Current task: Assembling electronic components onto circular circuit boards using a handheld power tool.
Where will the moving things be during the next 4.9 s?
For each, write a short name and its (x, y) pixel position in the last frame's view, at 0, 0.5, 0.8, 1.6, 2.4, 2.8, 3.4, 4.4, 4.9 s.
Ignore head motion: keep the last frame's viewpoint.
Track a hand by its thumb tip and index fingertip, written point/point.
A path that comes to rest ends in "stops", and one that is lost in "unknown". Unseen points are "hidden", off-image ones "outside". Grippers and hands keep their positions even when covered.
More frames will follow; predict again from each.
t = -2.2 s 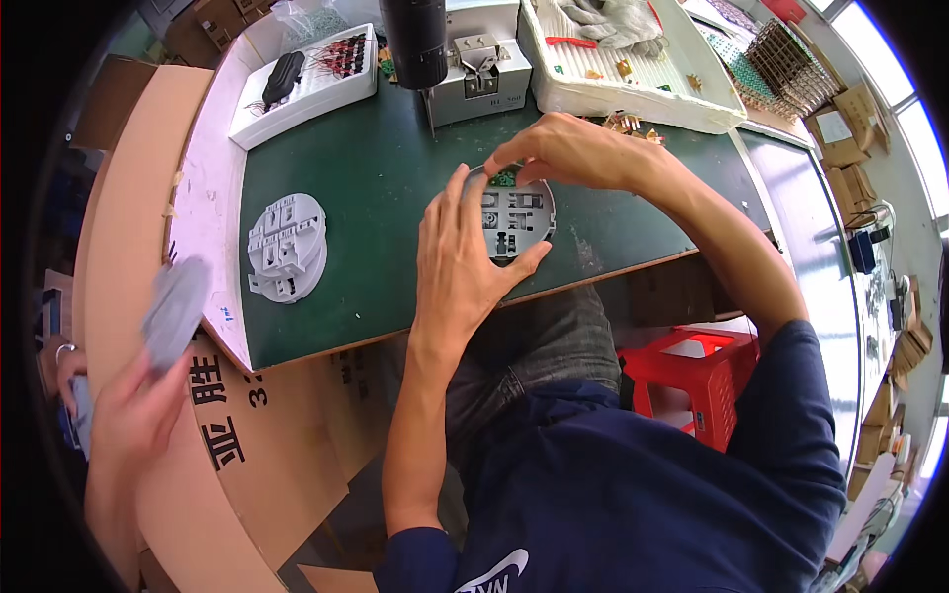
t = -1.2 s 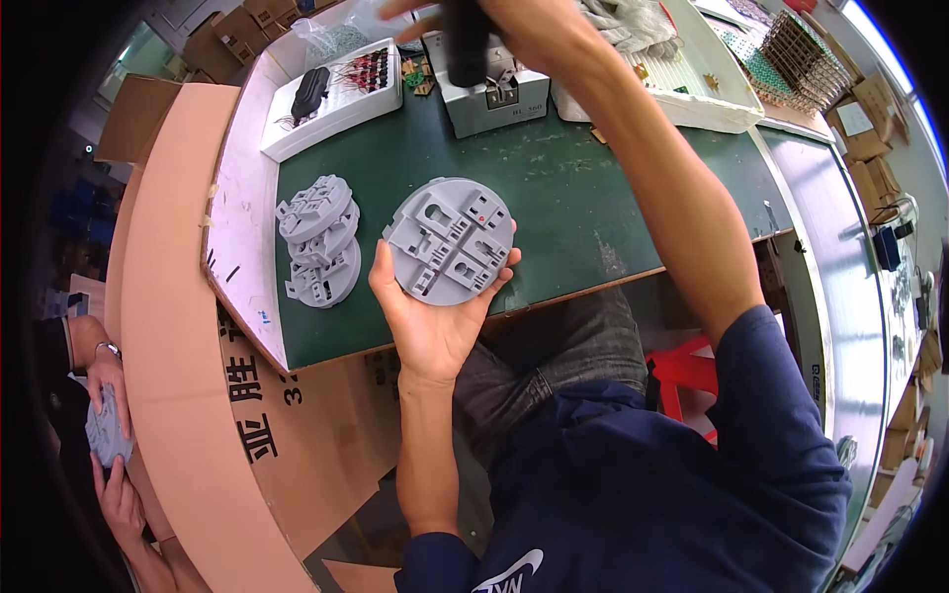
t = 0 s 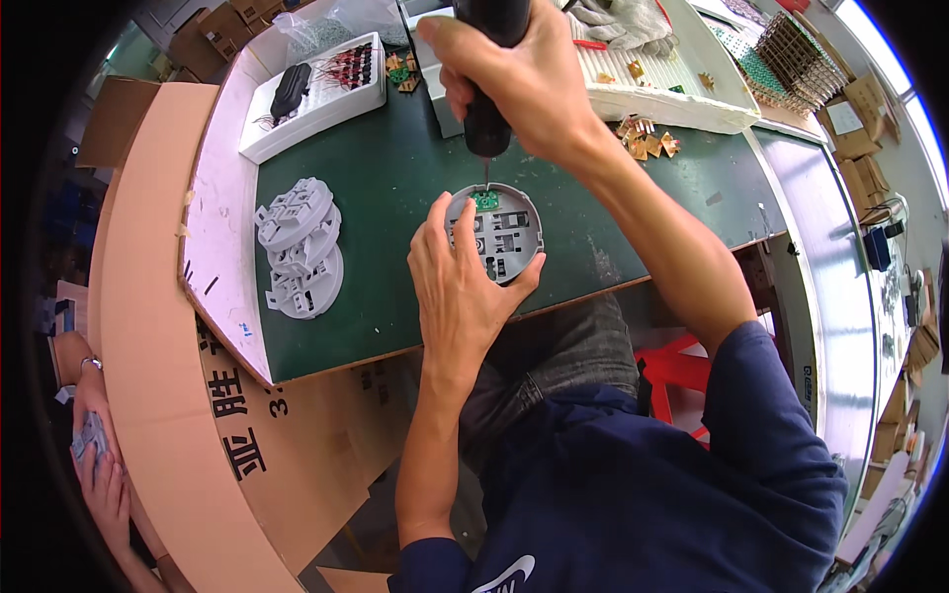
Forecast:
black electric screwdriver: (489, 67) (481, 83) (481, 87) (454, 67) outside stops
round gray plastic housing: (492, 233) (491, 236) (493, 234) (482, 245) (519, 226) (837, 216) (829, 396) stops
round gray plastic housing: (294, 213) (294, 213) (294, 213) (294, 213) (277, 175) (446, 199) (499, 223) (494, 210) (494, 210)
small green and tan circuit board: (485, 200) (485, 200) (485, 200) (485, 200) (521, 164) hidden hidden hidden hidden
small green and tan circuit board: hidden hidden hidden hidden hidden hidden hidden (547, 202) (533, 243)
left hand: (533, 258)/(466, 204) (533, 259)/(467, 205) (534, 258)/(469, 204) (538, 261)/(459, 199) (291, 186)/(270, 185) (416, 184)/(425, 180) (523, 265)/(455, 192) (545, 216)/(548, 208) (536, 264)/(516, 237)
right hand: (419, 16)/outside (411, 45)/(412, 26) (401, 77)/(410, 70) (386, 55)/(416, 60) (519, 205)/(526, 132) (834, 225)/(839, 197) (661, 167)/(665, 134) (555, 243)/(553, 180) (555, 256)/(539, 221)

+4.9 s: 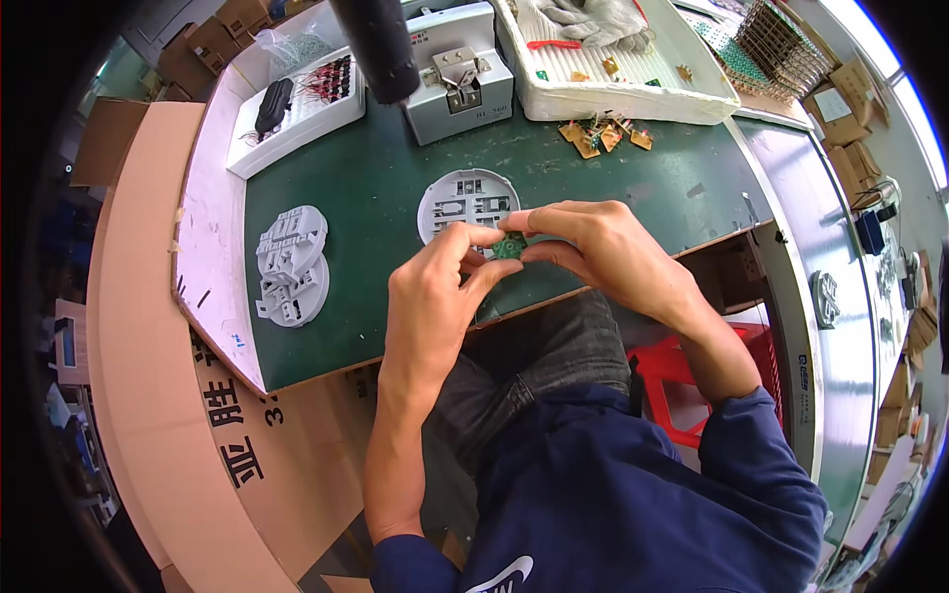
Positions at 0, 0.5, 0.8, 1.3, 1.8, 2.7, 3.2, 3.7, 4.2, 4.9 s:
small green and tan circuit board: (509, 245) (538, 236) (538, 239) (533, 231) (532, 238) (519, 215) (462, 181) (463, 182) (462, 180) (469, 189)
left hand: (512, 265)/(491, 240) (513, 252)/(513, 227) (513, 253)/(515, 234) (518, 252)/(515, 230) (513, 255)/(509, 235) (514, 250)/(481, 225) (511, 248)/(443, 183) (513, 247)/(450, 188) unknown
right hand: (531, 256)/(513, 222) (546, 244)/(524, 213) (544, 246)/(521, 218) (541, 245)/(517, 220) (536, 250)/(511, 223) (525, 226)/(511, 196) (481, 186)/(475, 165) (482, 188)/(473, 165) (493, 191)/(482, 174) (503, 186)/(485, 175)

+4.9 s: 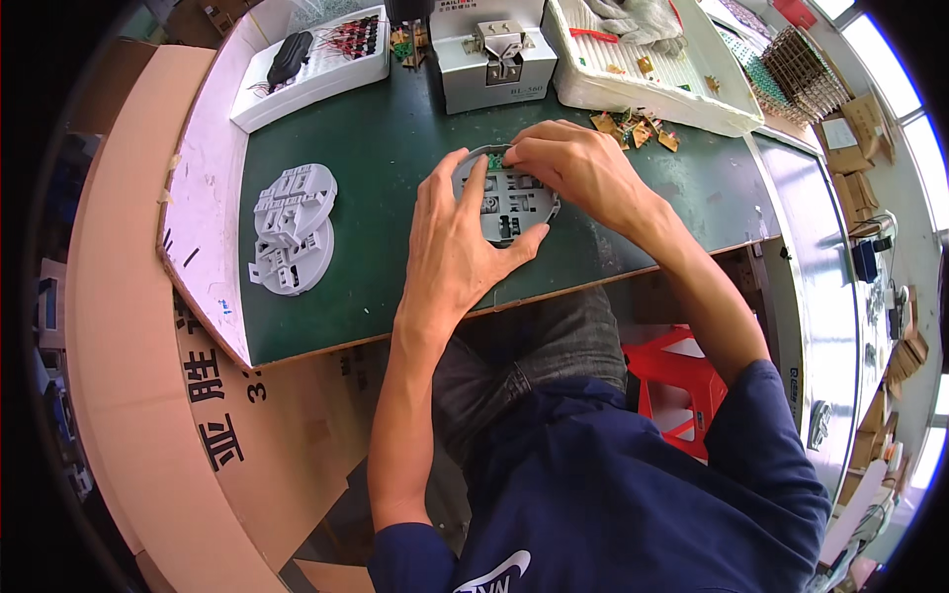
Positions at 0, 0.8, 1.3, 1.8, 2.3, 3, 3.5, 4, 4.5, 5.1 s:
black electric screwdriver: (408, 9) outside outside (527, 40) (528, 46) (514, 49) (502, 16) outside stops
round gray plastic housing: (506, 196) (503, 195) (505, 195) (508, 193) (508, 192) (509, 192) (509, 194) (509, 194) (745, 150) (852, 282)
round gray plastic housing: hidden hidden hidden hidden (281, 136) (281, 136) (281, 136) (264, 130) (451, 184) (493, 193)
right hand: (530, 166)/(513, 153) outside outside (475, 2)/(497, 11) (480, 4)/(504, 15) (445, 38)/(476, 51) outside/(462, 12) (479, 231)/(473, 131) (766, 152)/(758, 132) (746, 174)/(745, 157)

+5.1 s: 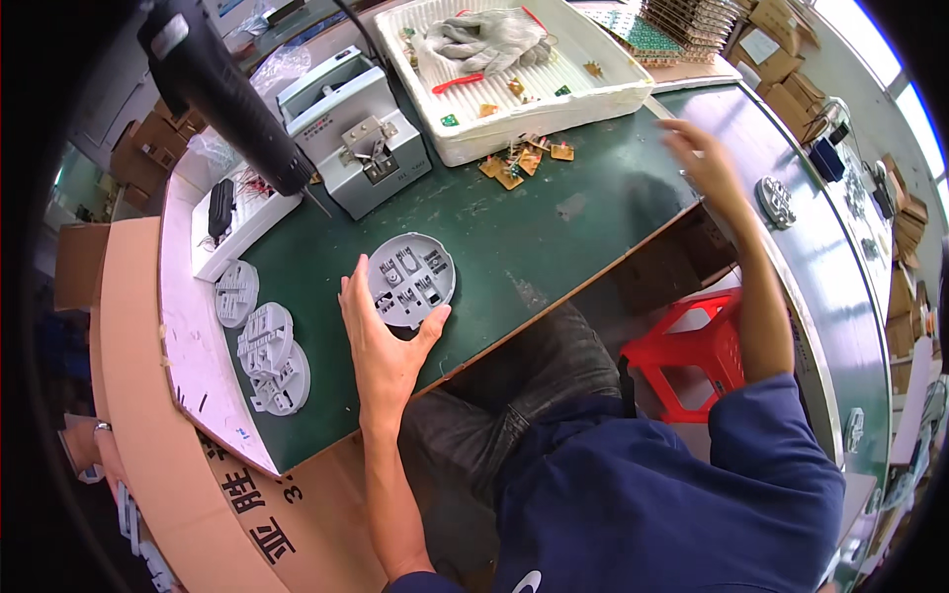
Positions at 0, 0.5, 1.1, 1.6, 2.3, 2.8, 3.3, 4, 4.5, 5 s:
small green and tan circuit board: hidden (552, 178) (480, 269) (478, 268) (472, 261) (478, 258) (487, 260) (478, 263) (477, 260) (470, 273)
left hand: (445, 311)/(363, 258) (481, 283)/(467, 250) (465, 280)/(462, 253) (474, 284)/(457, 271) (465, 280)/(453, 272) (473, 279)/(457, 273) (465, 286)/(443, 268) (470, 288)/(449, 282) (465, 288)/(448, 279) (452, 294)/(439, 279)
right hand: (665, 141)/(660, 123) (541, 194)/(557, 168) (493, 280)/(484, 261) (488, 292)/(465, 253) (480, 279)/(464, 244) (482, 277)/(471, 239) (488, 284)/(475, 237) (478, 290)/(467, 239) (479, 285)/(462, 241) (471, 295)/(455, 255)

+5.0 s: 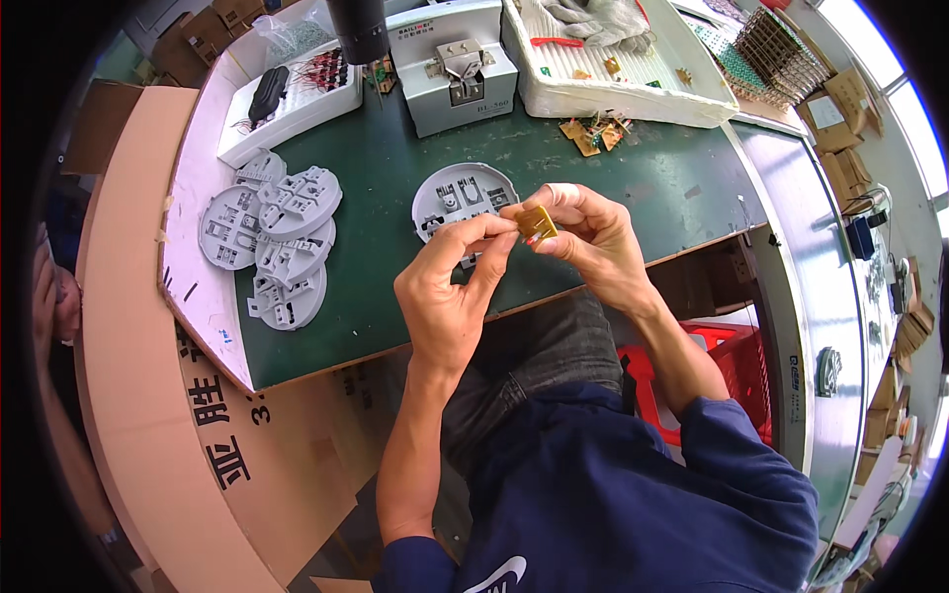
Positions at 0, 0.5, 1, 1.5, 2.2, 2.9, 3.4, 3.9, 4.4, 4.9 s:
black electric screwdriver: (357, 28) (357, 28) (357, 28) (357, 28) (357, 28) outside (488, 53) (481, 64) (463, 68) (455, 75)
round gray plastic housing: (464, 209) (471, 211) (488, 204) stops
small green and tan circuit board: (535, 224) (476, 163) (493, 160) (475, 172) stops
left hand: (510, 240)/(503, 220) (509, 249)/(432, 175) (524, 282)/(441, 215) (526, 246)/(446, 172) (528, 238)/(457, 179) stops
right hand: (531, 246)/(524, 201) (487, 178)/(477, 149) (501, 174)/(496, 146) (487, 181)/(469, 155) (442, 50)/(447, 10) outside (428, 37)/(454, 34) (411, 74)/(423, 55) (402, 68)/(429, 65) (393, 70)/(416, 60)

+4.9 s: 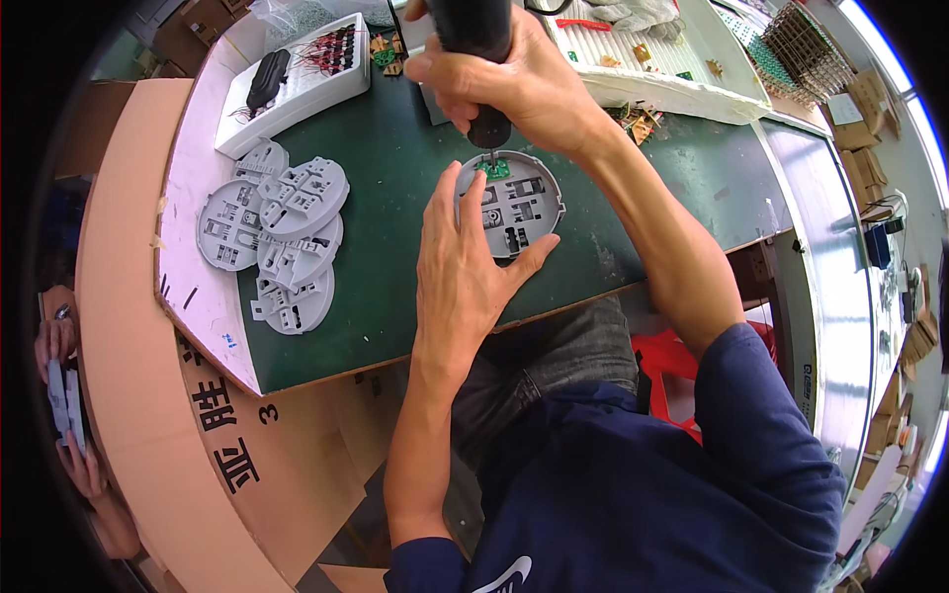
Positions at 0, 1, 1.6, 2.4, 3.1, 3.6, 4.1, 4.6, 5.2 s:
black electric screwdriver: (477, 59) (464, 51) (416, 5) stops
round gray plastic housing: (510, 203) (504, 204) (499, 214) (835, 241) (867, 305) stops
round gray plastic housing: (304, 197) (304, 197) (300, 199) (515, 167) (509, 215) stops
small green and tan circuit board: hidden hidden hidden hidden (626, 123) (554, 202) (533, 234) (555, 241) (557, 242)
left hand: (544, 237)/(480, 172) (540, 238)/(475, 173) (343, 213)/(288, 160) (504, 230)/(441, 150) (529, 261)/(487, 148) (522, 228)/(498, 189) (526, 249)/(514, 204) (541, 258)/(537, 238) (536, 259)/(534, 241)
right hand: (405, 53)/(432, 42) (401, 50)/(419, 26) (429, 161)/(440, 58) (855, 236)/(841, 231) (625, 138)/(639, 111) (555, 221)/(552, 167) (549, 239)/(537, 222) (560, 265)/(533, 224) (557, 267)/(535, 225)

